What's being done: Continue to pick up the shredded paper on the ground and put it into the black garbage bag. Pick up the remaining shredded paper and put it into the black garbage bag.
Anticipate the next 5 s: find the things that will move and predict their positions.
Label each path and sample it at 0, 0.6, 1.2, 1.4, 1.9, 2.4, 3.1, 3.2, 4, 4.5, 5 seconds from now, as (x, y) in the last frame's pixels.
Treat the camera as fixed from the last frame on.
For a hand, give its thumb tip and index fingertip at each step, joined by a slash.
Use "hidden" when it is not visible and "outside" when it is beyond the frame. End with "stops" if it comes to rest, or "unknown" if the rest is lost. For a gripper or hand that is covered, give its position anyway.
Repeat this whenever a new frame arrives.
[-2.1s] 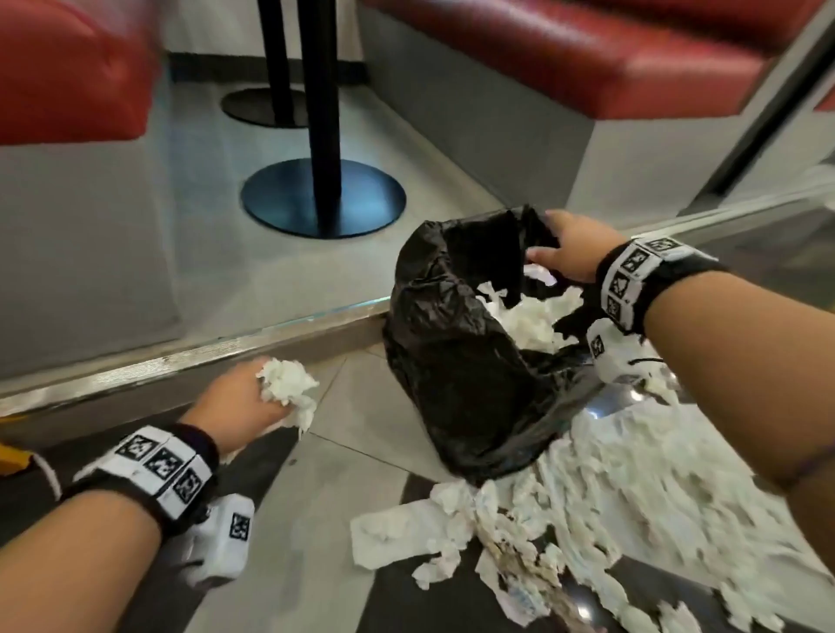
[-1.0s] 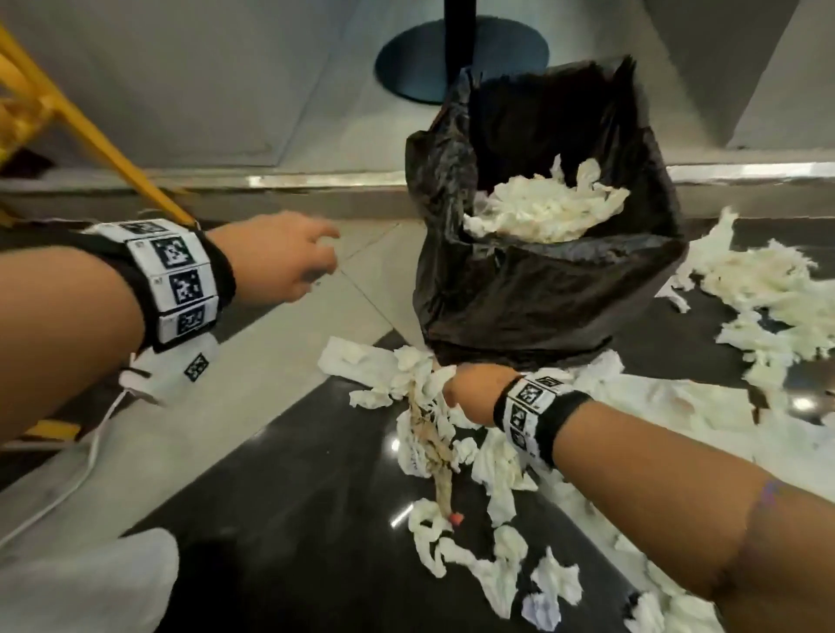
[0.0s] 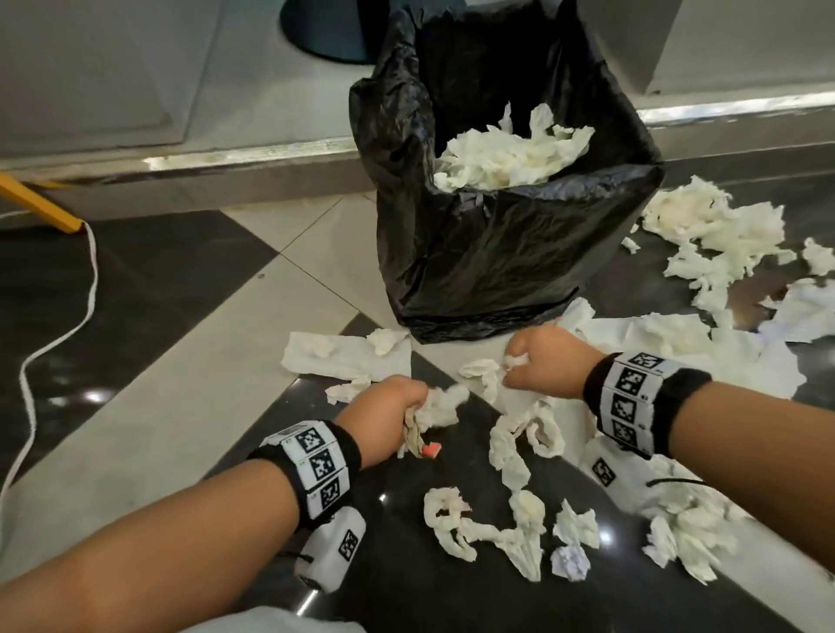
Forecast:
brown and white paper scraps with red tip: (425, 420) (380, 465) (371, 493) (362, 482) (356, 450) (322, 502) (353, 497) (353, 480) (254, 287) (517, 7) (502, 166)
flat white paper towel with scraps: (346, 354) (346, 354) (346, 354) (346, 354) (346, 354) (337, 360) (441, 371) (453, 343) (488, 89) stops
left hand: (411, 414)/(419, 418) (378, 468)/(371, 455) (361, 485)/(364, 480) (355, 470)/(356, 461) (345, 434)/(363, 409) (325, 496)/(318, 478) (345, 490)/(356, 471) (352, 483)/(354, 471) (261, 295)/(259, 276) (566, 2)/outside (507, 202)/(529, 150)
right hand: (501, 378)/(504, 361) (478, 510)/(464, 498) (459, 447)/(410, 425) (455, 457)/(432, 450) (433, 395)/(433, 385) (370, 364)/(362, 324) (428, 354)/(404, 338) (443, 316)/(419, 313) (607, 31)/(607, 21) (702, 231)/(689, 229) (605, 312)/(595, 315)

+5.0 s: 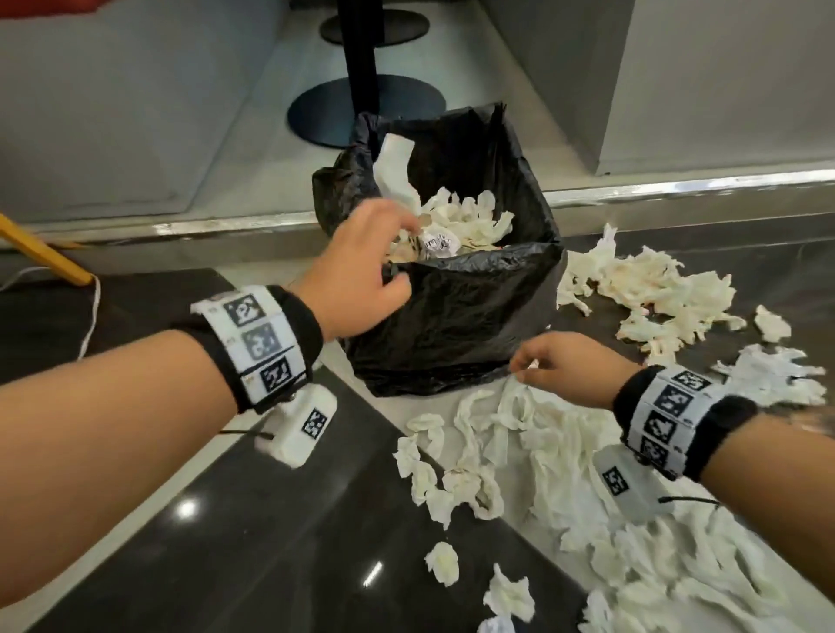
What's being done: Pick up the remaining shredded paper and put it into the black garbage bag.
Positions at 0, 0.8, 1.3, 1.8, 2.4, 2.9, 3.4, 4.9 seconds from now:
bunch of white tissue shreds: (508, 595) (508, 595) (508, 595) (504, 583) (446, 517) (452, 475) (467, 431) (507, 43)
small handful of white tissue scraps: (424, 476) (424, 476) (424, 476) (424, 468) (375, 462) (366, 468) (421, 438) (356, 438)
left hand: (403, 274)/(420, 232) (383, 529)/(402, 513) (449, 559)/(447, 539) (418, 479)/(430, 463) (388, 464)/(365, 466) (361, 472)/(382, 452) (412, 454)/(421, 435) (351, 442)/(351, 436)
right hand: (516, 372)/(509, 374) (459, 430)/(495, 453) (521, 567)/(497, 543) (509, 578)/(478, 572) (457, 518)/(440, 501) (462, 475)/(453, 464) (477, 447)/(473, 445) (493, 75)/(504, 50)

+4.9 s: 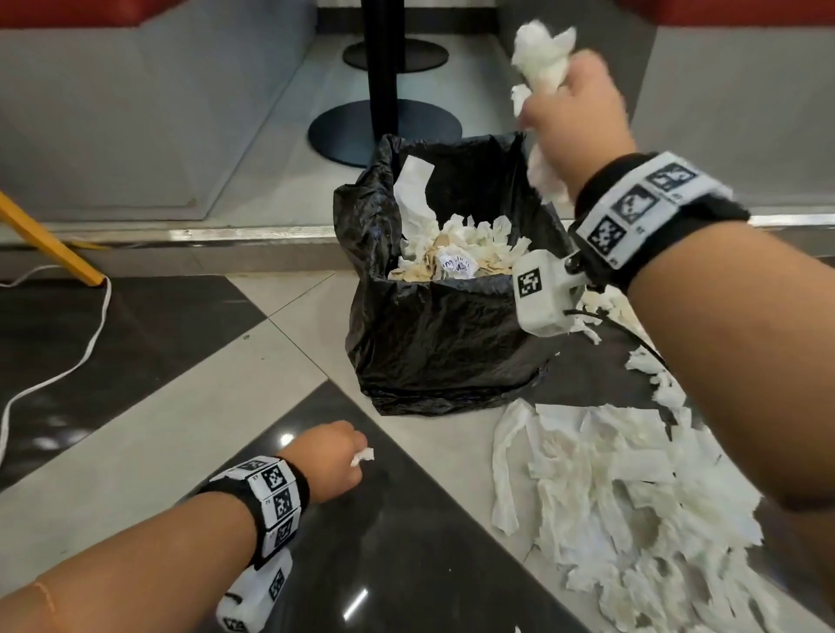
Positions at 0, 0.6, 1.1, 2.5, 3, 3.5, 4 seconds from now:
small handful of white tissue scraps: (361, 457) (455, 144) hidden hidden hidden hidden hidden
handful of white paper strips: hidden hidden hidden (534, 606) (553, 581) (542, 586) outside
left hand: (357, 461)/(357, 454) (482, 112)/(437, 120) (469, 388)/(474, 378) (528, 549)/(520, 533) (557, 550)/(567, 497) (552, 521)/(535, 539) (558, 574)/(548, 546)
right hand: (526, 107)/(537, 85) (541, 352)/(537, 354) (563, 438)/(550, 435) (602, 461)/(601, 455) (698, 451)/(696, 454) (651, 498)/(628, 502) (602, 489)/(608, 465)

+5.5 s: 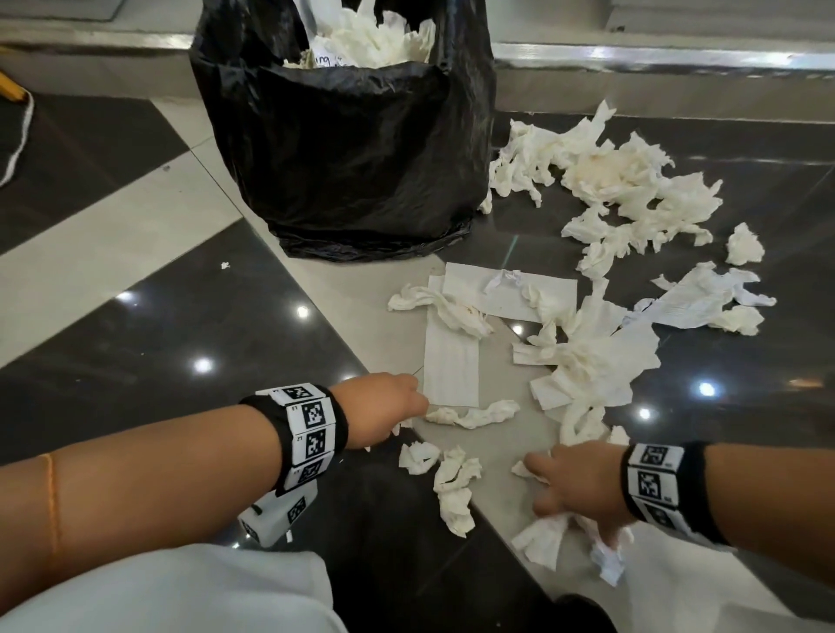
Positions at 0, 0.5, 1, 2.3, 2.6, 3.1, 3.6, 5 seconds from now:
handful of white paper strips: (403, 422) (401, 438) (376, 422) (466, 403) (449, 387) (423, 374) (404, 371) (320, 331)
large bunch of white tissue strips: (548, 522) (477, 444) (468, 517) (560, 545) (579, 604) (519, 486) (480, 402) (436, 419)
left hand: (384, 416)/(407, 414) (391, 432)/(414, 427) (384, 433)/(386, 414) (423, 426)/(487, 423) (434, 425)/(450, 420) (419, 402)/(422, 390) (388, 385)/(397, 364) (358, 335)/(321, 345)
right hand: (601, 530)/(543, 503) (488, 446)/(504, 431) (478, 504)/(449, 487) (595, 514)/(557, 503) (625, 597)/(593, 577) (588, 489)/(562, 472) (504, 407)/(500, 396) (453, 405)/(441, 399)

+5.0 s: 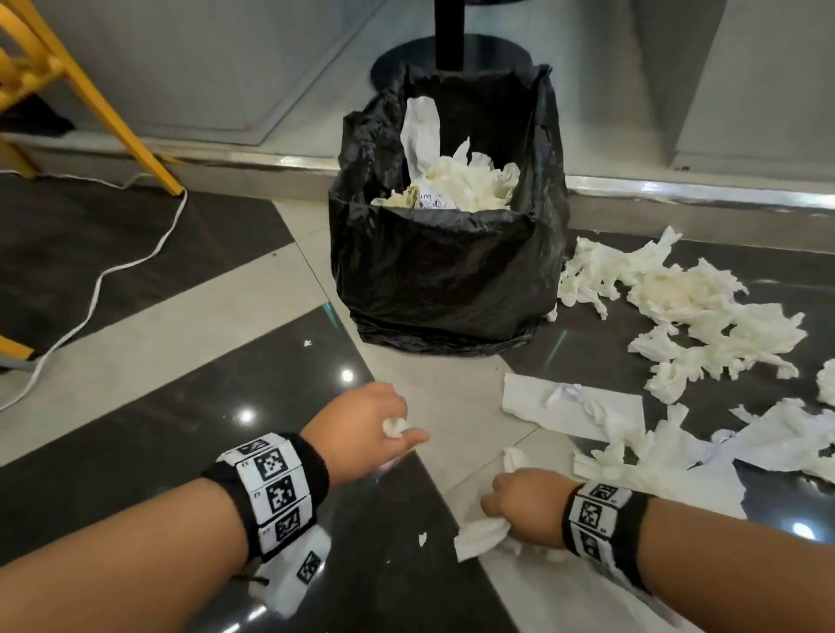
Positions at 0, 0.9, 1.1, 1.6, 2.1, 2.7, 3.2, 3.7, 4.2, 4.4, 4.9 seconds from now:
handful of white paper strips: (395, 427) (422, 179) hidden hidden hidden hidden hidden hidden hidden hidden hidden
large bunch of white tissue strips: (488, 529) outside (474, 178) stops
crumpled white napkin pieces: (665, 472) (665, 472) (665, 472) (665, 472) (661, 487) (633, 502) (581, 512) (442, 310) (447, 59) (460, 66) (434, 134)
rectangular white paper sheet: (573, 407) (573, 407) (573, 407) (573, 407) (573, 407) (573, 407) (591, 425) (603, 430) (655, 409) (719, 385) (539, 53)
left hand: (432, 439)/(397, 443) (337, 243)/(333, 229) (331, 339)/(330, 324) (523, 387)/(529, 382) (653, 493)/(649, 483) (610, 445)/(594, 439) (542, 474)/(550, 465) (480, 344)/(433, 302) (472, 49)/(446, 49) (510, 105)/(475, 89) (422, 109)/(412, 88)
right hand: (511, 519)/(498, 510) outside (459, 85)/(500, 64) (690, 399)/(689, 406) (698, 428)/(692, 433) (637, 504)/(598, 453) (624, 421)/(609, 392) (616, 441)/(617, 433) (651, 430)/(664, 419) (743, 400)/(714, 379) (558, 42)/outside

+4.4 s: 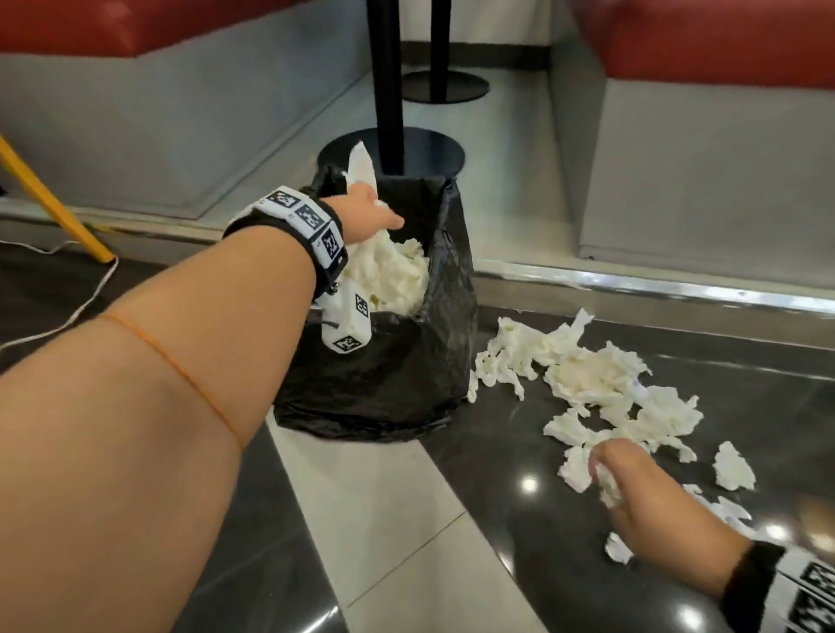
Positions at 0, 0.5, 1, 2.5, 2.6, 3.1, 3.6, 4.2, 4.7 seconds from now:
crumpled white napkin pieces: (363, 176) (344, 230) (344, 230) hidden hidden hidden hidden hidden hidden
rectangular white paper sheet: (608, 484) (431, 170) (411, 224) stops
small white paper scraps: hidden hidden hidden (546, 527) (550, 539) (571, 503) (572, 446) (540, 458) (594, 490)
torn bluish-white tissue bunch: (718, 512) (718, 512) (718, 512) (621, 549) (625, 528) (595, 515) (675, 504) (636, 481) (655, 500)
left hand: (400, 217)/(373, 198) (309, 221)/(305, 199) (336, 406)/(336, 405) (527, 531)/(525, 531) (519, 536)/(526, 538) (593, 510)/(557, 507) (576, 494)/(586, 475) (537, 456)/(537, 450) (568, 527)/(608, 494)
right hand: (619, 508)/(586, 488) (426, 174)/(412, 125) (628, 340)/(603, 335) (653, 566)/(642, 563) (637, 543)/(647, 535) (622, 520)/(615, 514) (685, 520)/(688, 505) (669, 482)/(641, 460) (654, 499)/(652, 498)

